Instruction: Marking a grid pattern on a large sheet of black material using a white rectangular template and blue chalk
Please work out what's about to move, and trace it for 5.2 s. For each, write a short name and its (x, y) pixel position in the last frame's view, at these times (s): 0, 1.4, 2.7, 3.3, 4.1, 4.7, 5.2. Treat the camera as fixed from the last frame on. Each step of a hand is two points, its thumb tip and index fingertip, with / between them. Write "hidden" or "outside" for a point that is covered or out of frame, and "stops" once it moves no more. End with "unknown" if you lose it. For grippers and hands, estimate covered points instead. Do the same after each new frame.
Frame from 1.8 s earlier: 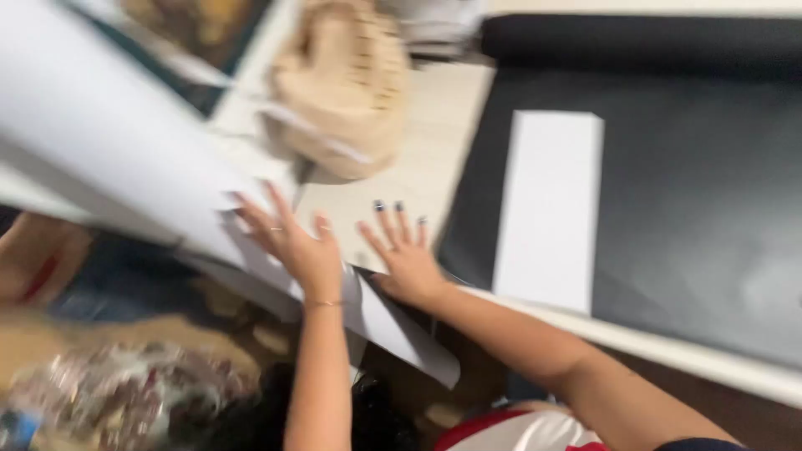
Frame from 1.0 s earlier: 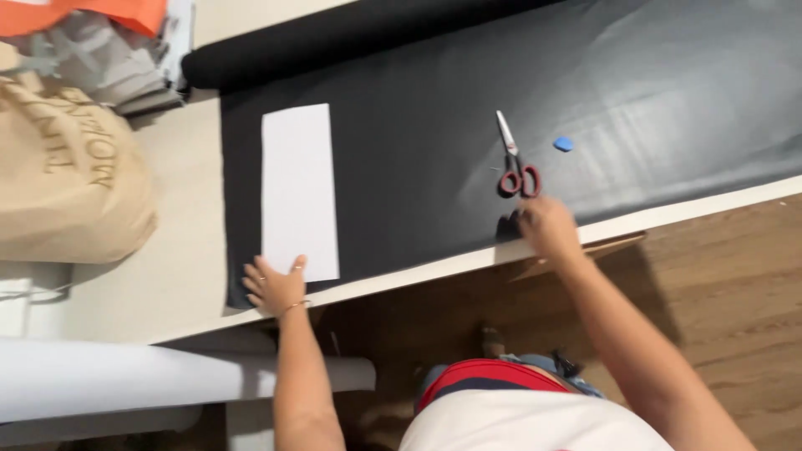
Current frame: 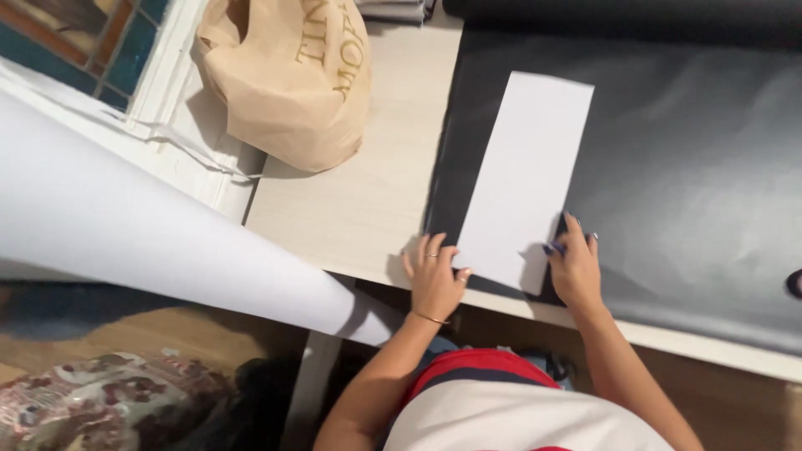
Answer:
white rectangular template: (526, 182) (482, 163) (477, 186) (477, 198) (476, 190) (479, 175) (479, 171)
blue tailor's chalk: (554, 248) (498, 251) (504, 261) (504, 264) (503, 264) (504, 259) (503, 255)
left hand: (467, 273)/(455, 255) (401, 258)/(417, 240) (434, 262)/(438, 219) (434, 264)/(438, 220) (433, 266)/(437, 221) (430, 256)/(435, 216) (478, 226)/(476, 186)
right hand: (551, 253)/(566, 216) (492, 253)/(504, 251) (497, 264)/(507, 259) stops

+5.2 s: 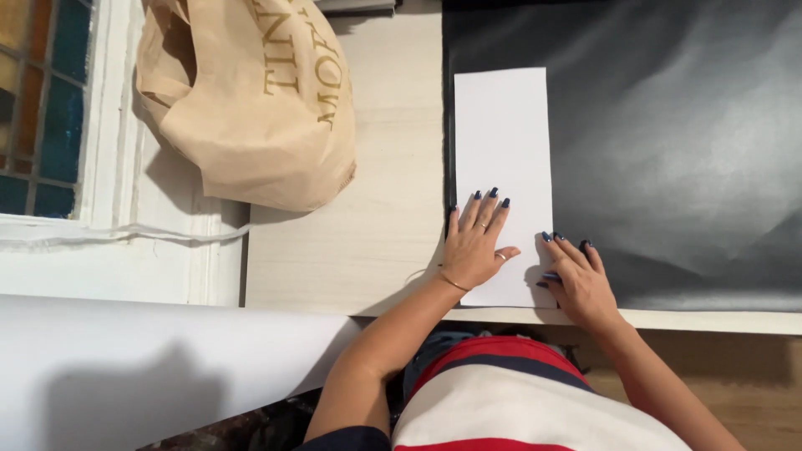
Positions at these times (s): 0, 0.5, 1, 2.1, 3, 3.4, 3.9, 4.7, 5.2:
blue tailor's chalk: (550, 277) (545, 277) (546, 277) (547, 275) (547, 277) (534, 259) (537, 256) (563, 274) (553, 282)
left hand: (519, 251)/(506, 205) (485, 249)/(476, 202) (473, 249)/(462, 204) (471, 292)/(471, 235) (489, 252)/(479, 202) (499, 157)/(479, 119) (497, 158)/(477, 119) (491, 202)/(479, 161) (491, 218)/(478, 174)
right hand: (542, 280)/(553, 275) (533, 278)/(546, 274) (533, 279)/(545, 274) (534, 278)/(546, 271) (537, 282)/(546, 273) (531, 262)/(534, 254) (530, 260)/(535, 253) (561, 277)/(561, 270) (549, 282)/(553, 279)

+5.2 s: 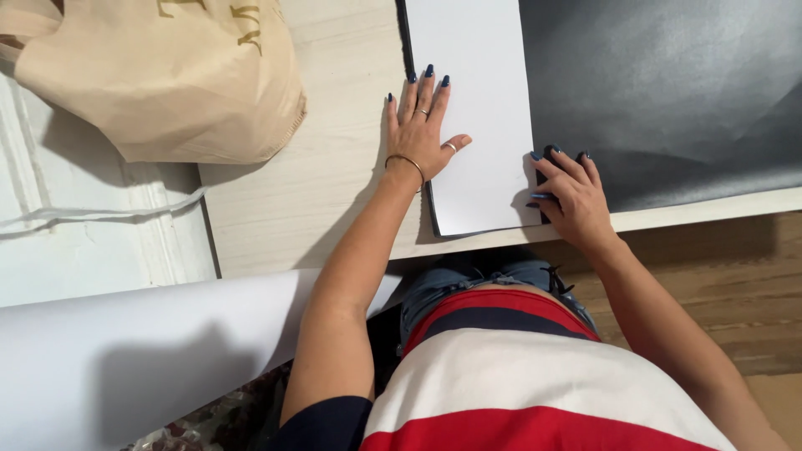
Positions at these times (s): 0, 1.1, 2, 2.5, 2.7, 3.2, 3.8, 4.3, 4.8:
white rectangular template: (476, 106) (464, 71) (459, 57) (462, 68) (463, 66) (464, 64) (469, 76) (470, 75) (471, 87)
blue tailor's chalk: (541, 197) outside outside outside outside outside outside (530, 39) (541, 86)
left hand: (467, 135)/(445, 84) (500, 5)/outside outside (498, 9)/outside (499, 12)/outside (501, 15)/outside (515, 41)/outside (524, 94)/(514, 6) (536, 119)/(521, 23)
right hand: (537, 197)/(542, 193) outside outside outside outside outside outside (534, 46)/(537, 30) (548, 92)/(548, 76)

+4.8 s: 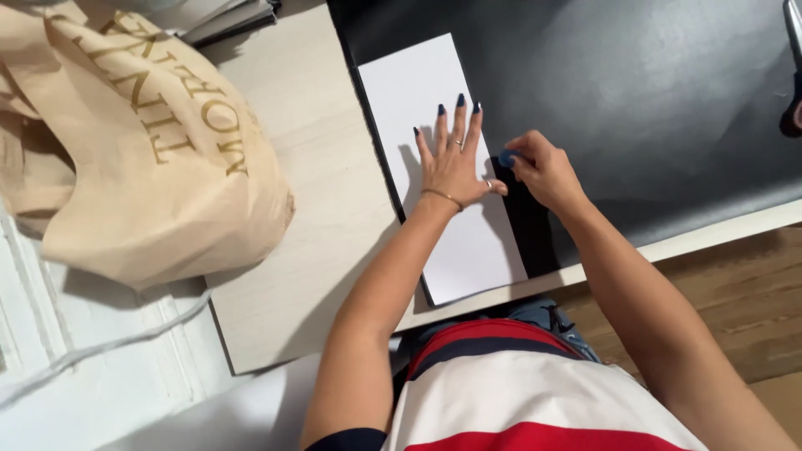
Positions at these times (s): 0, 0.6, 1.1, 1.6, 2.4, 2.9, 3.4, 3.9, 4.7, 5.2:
white rectangular template: (442, 169) (451, 173) (457, 197) (463, 212) (461, 200) (449, 184) (443, 173) (544, 134) (550, 132) (544, 129)
blue tailor's chalk: (506, 158) (513, 191) (532, 254) (530, 244) (596, 246) (568, 199) (564, 193) (635, 181) (612, 210) (608, 207)
left hand: (506, 189)/(476, 111) (510, 255)/(496, 177) (525, 266)/(501, 183) (529, 297)/(523, 229) (532, 294)/(524, 229) (533, 292)/(519, 222) (457, 209)/(430, 156) (554, 174)/(530, 115) (561, 175)/(527, 118) (553, 175)/(523, 116)
right hand: (513, 162)/(511, 148) (519, 197)/(517, 186) (544, 256)/(537, 244) (540, 248)/(532, 239) (597, 250)/(595, 240) (576, 205)/(567, 196) (565, 200)/(562, 188) (626, 184)/(624, 175) (604, 214)/(605, 206) (603, 210)/(603, 204)

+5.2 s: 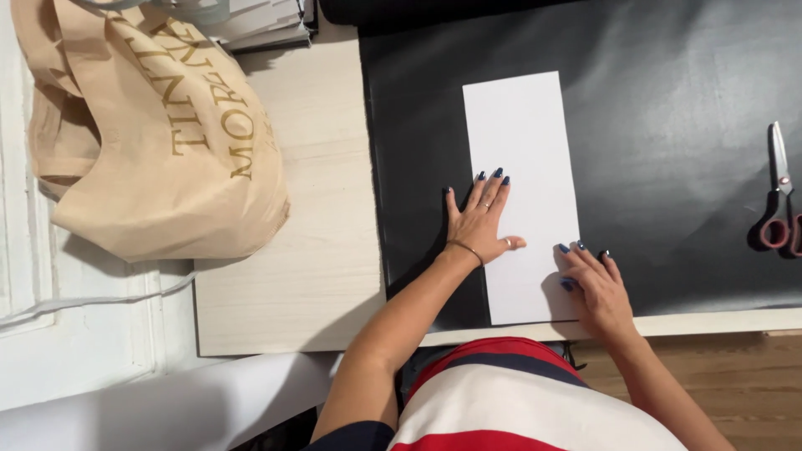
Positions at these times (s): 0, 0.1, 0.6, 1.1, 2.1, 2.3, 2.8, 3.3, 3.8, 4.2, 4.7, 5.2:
white rectangular template: (524, 198) (523, 199) (531, 219) (534, 238) (534, 228) (533, 230) (535, 227) (534, 221) (527, 210) (524, 204) stops
blue tailor's chalk: (569, 282) (576, 283) (602, 332) (596, 340) (588, 359) (586, 359) (601, 364) (594, 365) (577, 295) (570, 293) (570, 291) (615, 159)
left hand: (523, 241)/(506, 183) (511, 224)/(498, 177) (515, 300)/(509, 254) (515, 318)/(504, 254) (515, 319)/(504, 255) (515, 320)/(505, 254) (517, 319)/(505, 254) (516, 322)/(503, 257) (511, 234)/(497, 182) (505, 213)/(492, 167) (505, 213)/(489, 166) (549, 158)/(535, 106)
right hand: (565, 283)/(565, 278) (575, 282)/(572, 275) (605, 335)/(597, 327) (594, 342)/(589, 335) (582, 366)/(585, 357) (580, 364)/(584, 358) (593, 366)/(597, 362) (586, 366)/(592, 361) (570, 296)/(573, 289) (564, 295)/(568, 289) (565, 294)/(566, 289) (622, 160)/(614, 153)

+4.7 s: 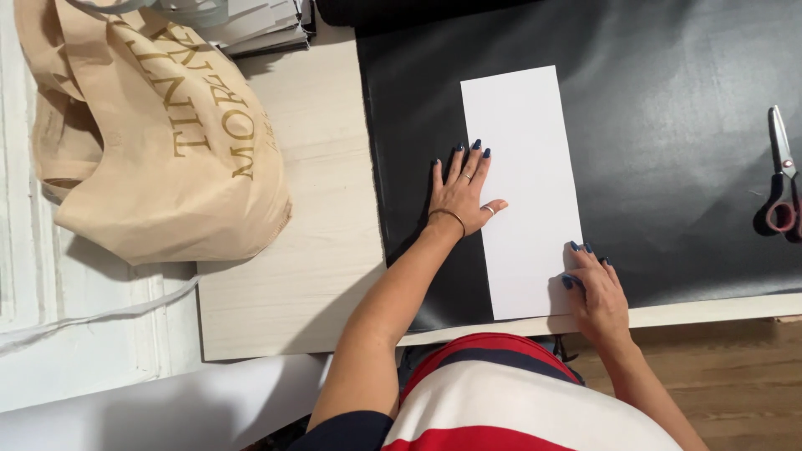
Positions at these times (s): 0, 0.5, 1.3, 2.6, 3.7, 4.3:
white rectangular template: (524, 192) (526, 187) (518, 171) (513, 163) (525, 175) (526, 180)
blue tailor's chalk: (573, 279) (611, 144) (548, 56) (460, 59) (561, 59) (568, 90)
left hand: (505, 202)/(487, 157) (545, 145)/(530, 95) (543, 127)/(530, 85) (530, 127)/(519, 86) (566, 126)/(552, 72) (565, 131)/(554, 72)
right hand: (568, 283)/(568, 277) (618, 145)/(610, 138) (554, 52)/(552, 51) (460, 48)/(465, 59) (566, 62)/(563, 52) (572, 94)/(569, 82)

